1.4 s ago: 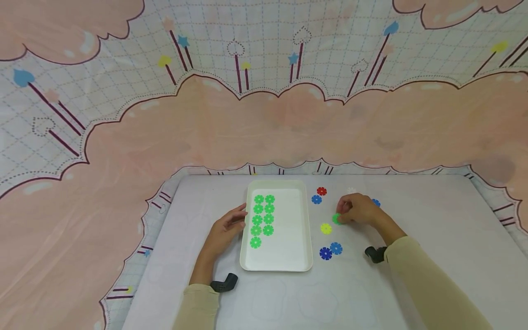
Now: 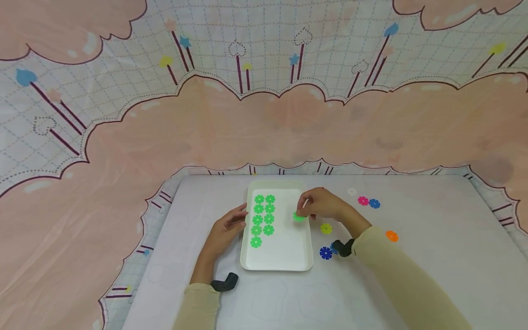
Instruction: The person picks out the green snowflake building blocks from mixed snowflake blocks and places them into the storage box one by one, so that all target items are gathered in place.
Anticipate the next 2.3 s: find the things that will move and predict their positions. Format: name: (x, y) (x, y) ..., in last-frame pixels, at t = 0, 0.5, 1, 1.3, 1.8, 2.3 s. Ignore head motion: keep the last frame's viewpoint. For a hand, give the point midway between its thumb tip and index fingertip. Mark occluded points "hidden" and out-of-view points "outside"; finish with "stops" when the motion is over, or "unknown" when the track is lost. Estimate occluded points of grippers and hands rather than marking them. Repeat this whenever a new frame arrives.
green snowflake block: (299, 217) (281, 223) (271, 232) (270, 238) stops
right hand: (292, 213) (277, 220) (267, 228) (266, 234) stops

